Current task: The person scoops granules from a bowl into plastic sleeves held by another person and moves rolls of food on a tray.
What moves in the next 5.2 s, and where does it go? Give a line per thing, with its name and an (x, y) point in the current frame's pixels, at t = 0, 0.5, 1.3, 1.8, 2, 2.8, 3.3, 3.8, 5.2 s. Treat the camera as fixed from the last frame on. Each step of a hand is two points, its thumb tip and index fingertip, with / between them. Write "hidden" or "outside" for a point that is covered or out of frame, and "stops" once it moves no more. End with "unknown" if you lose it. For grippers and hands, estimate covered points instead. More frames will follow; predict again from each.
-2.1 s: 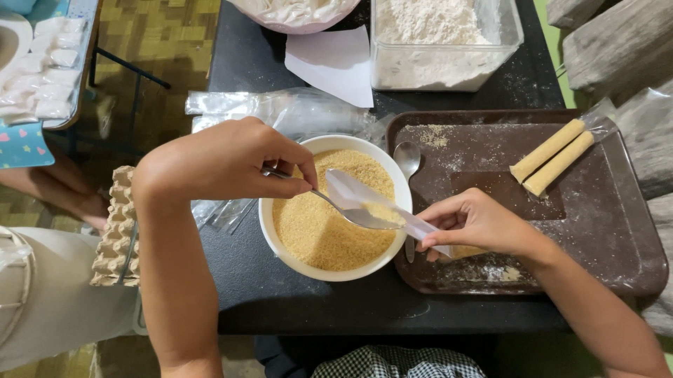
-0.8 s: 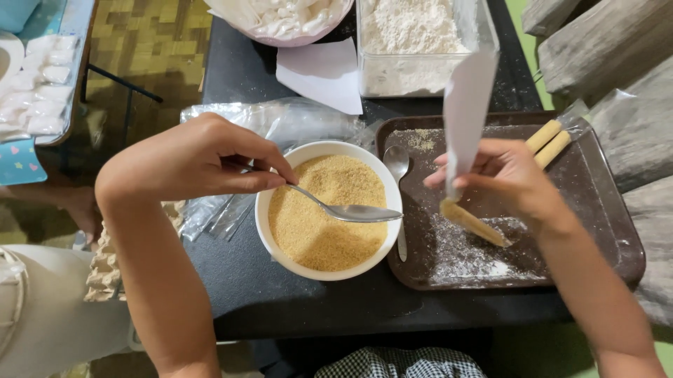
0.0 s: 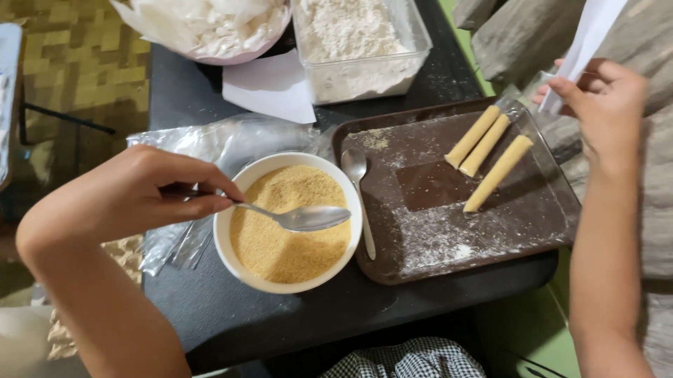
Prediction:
metal spoon: (270, 215) (269, 215) (238, 185) (259, 203) (282, 212) (259, 216) (256, 217) (262, 210) (267, 211)
white paper funnel: (584, 44) (577, 48) (580, 45) (412, 106) (323, 181) (323, 185) (324, 192) (322, 200) (331, 187)
plastic sleeve filled with granules: (502, 168) (505, 145) (498, 156) (466, 209) (423, 218) (404, 229) stops
left hand: (222, 211)/(239, 207) (224, 210)/(244, 212) (214, 186)/(219, 190) (245, 204)/(245, 208) (261, 208)/(267, 209) (242, 213)/(252, 206) (231, 212)/(244, 205) (233, 203)/(245, 209) (229, 196)/(240, 204)
right hand: (552, 77)/(560, 70) (541, 82)/(547, 78) (551, 79)/(547, 73) (465, 148)/(450, 139) (375, 194)/(355, 178) (360, 207)/(339, 180) (358, 213)/(342, 199) (359, 223)/(341, 206) (369, 221)/(358, 222)

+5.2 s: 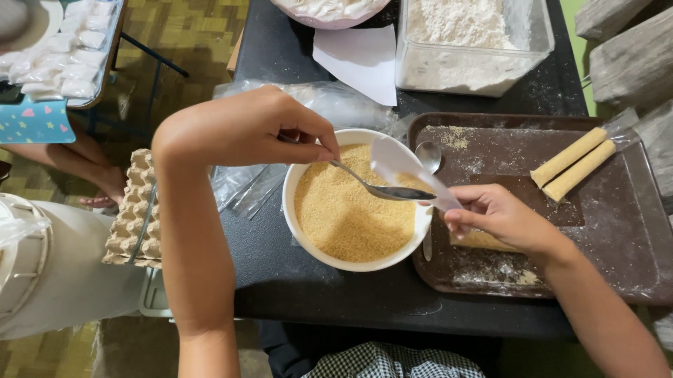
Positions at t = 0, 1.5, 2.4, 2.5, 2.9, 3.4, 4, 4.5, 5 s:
metal spoon: (360, 182) (358, 168) (358, 165) (357, 166) (359, 167) (357, 166) (359, 168) (356, 163) (337, 176)
white paper funnel: (412, 174) hidden outside outside outside (639, 136) outside outside outside
plastic sleeve filled with granules: (484, 240) (662, 206) (650, 173) (646, 173) (638, 186) (638, 186) (636, 168) stops
left hand: (329, 158)/(333, 168) (316, 148)/(327, 156) (319, 149)/(329, 156) (319, 150)/(330, 155) (320, 152)/(332, 157) (317, 151)/(329, 156) (319, 153)/(331, 158) (318, 152)/(330, 155) (316, 171)/(324, 170)
right hand: (446, 220)/(430, 217) outside outside/(661, 133) (670, 136)/(667, 137) (637, 180)/(642, 181) (599, 176)/(611, 170) (616, 149)/(625, 144) outside (654, 107)/(622, 117)

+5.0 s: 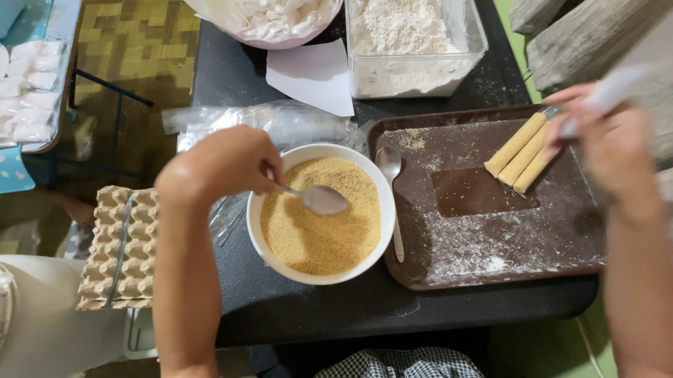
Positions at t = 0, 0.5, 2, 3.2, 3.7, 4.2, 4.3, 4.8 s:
metal spoon: (296, 193) (310, 211) stops
white paper funnel: (612, 92) (428, 134) (430, 145) (535, 95) (612, 104) (631, 124) (610, 149) (430, 146)
clear plastic sleeve: hidden hidden hidden (430, 165) (472, 129) (429, 210) (424, 240) (442, 235)
left hand: (274, 191)/(282, 189) (290, 179)/(298, 177) (275, 108)/(276, 111) (413, 189)/(433, 130) (396, 168)/(391, 174) (404, 186)/(400, 194) (409, 200)/(404, 198) (416, 201)/(425, 157)
right hand: (573, 95)/(550, 106) (439, 179)/(439, 200) (436, 189)/(423, 198) (496, 138)/(452, 125) (609, 98)/(558, 76) outside/(598, 98) (549, 166)/(502, 179) (417, 201)/(409, 232)

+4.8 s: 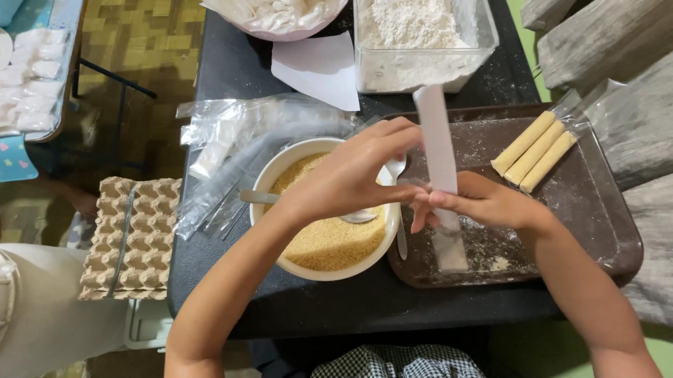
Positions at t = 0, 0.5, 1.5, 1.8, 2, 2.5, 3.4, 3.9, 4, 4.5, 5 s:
white paper funnel: (437, 142) (435, 167) (362, 129) (369, 139) (370, 139) (371, 140) (367, 137) (366, 137) (368, 138) (365, 135) (358, 137)
clear plastic sleeve: (448, 233) (454, 243) (434, 195) (438, 196) (439, 196) (449, 214) (456, 205) (455, 203) (456, 205) (457, 208) (461, 212)
left hand: (422, 197)/(433, 153) (442, 219)/(472, 177) (413, 135)/(412, 101) (419, 138)/(415, 124) (421, 134)/(414, 126) (425, 138)/(415, 129) (419, 134)/(408, 123) (419, 136)/(411, 126) (422, 136)/(413, 127) (418, 134)/(409, 121) (415, 138)/(418, 122)
right hand: (422, 198)/(413, 229) (420, 211)/(410, 242) (475, 150)/(459, 155) (474, 147)/(468, 153) (475, 149)/(465, 156) (478, 150)/(463, 156) (487, 150)/(466, 151) (485, 149)/(465, 152) (482, 152)/(465, 153) (481, 156)/(470, 154) (485, 155)/(476, 151)

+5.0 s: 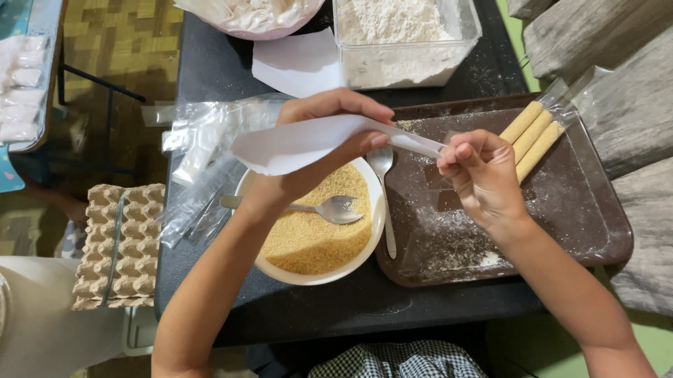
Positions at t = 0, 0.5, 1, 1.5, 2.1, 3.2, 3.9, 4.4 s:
white paper funnel: (328, 139) (330, 150) (337, 150) (336, 147) (352, 154) (357, 157) (370, 151) (369, 154)
clear plastic sleeve: (444, 210) (442, 216) (440, 209) (437, 203) (435, 206) (435, 217) (433, 236) (430, 239)
left hand: (385, 138)/(389, 121) (385, 145)/(392, 139) (387, 143)/(394, 134) (387, 140)/(391, 129) (399, 152)/(400, 144) (398, 156)/(410, 153) (394, 161)/(405, 150) (395, 170)/(403, 154)
right hand: (465, 150)/(456, 146) (465, 152)/(452, 168) (464, 148)/(451, 158) (467, 151)/(445, 152) (458, 155)/(440, 143) (447, 166)/(431, 147) (430, 164)/(428, 151) (416, 184)/(424, 153)

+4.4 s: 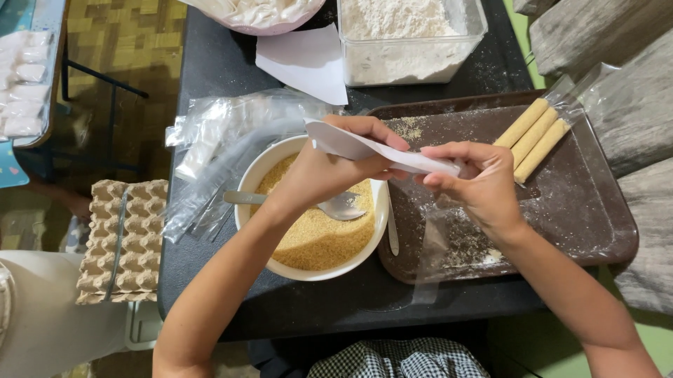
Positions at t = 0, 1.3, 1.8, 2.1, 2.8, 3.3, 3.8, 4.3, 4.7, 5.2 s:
metal spoon: (301, 203) (301, 203) (301, 203) (301, 203) (302, 208) (270, 153) (298, 184) (289, 193) (294, 197) (316, 200)
white paper funnel: (373, 150) (377, 161) (376, 152) (603, 46) (411, 110) (388, 152) (381, 175) (374, 180) (365, 194) (362, 207)
clear plastic sleeve: (433, 236) (429, 231) (423, 234) (487, 202) (470, 220) (477, 229) (463, 238) (459, 242) (457, 253) (460, 258)
left hand: (399, 166)/(408, 151) (362, 166)/(374, 149) (350, 179)/(370, 118) (302, 200)/(306, 172) (282, 211)/(288, 200) (238, 156)/(243, 164) (272, 175)/(259, 186) (266, 187)/(262, 189) (270, 188)/(269, 187) (296, 182)/(282, 195)
right hand: (420, 181)/(428, 150) (419, 207)/(401, 188) (433, 176)/(407, 184) (608, 77)/(562, 105) (434, 153)/(420, 162) (412, 176)/(407, 190) (401, 204)/(407, 216) (402, 208)/(399, 211) (396, 221)/(393, 220) (391, 232)/(397, 234)

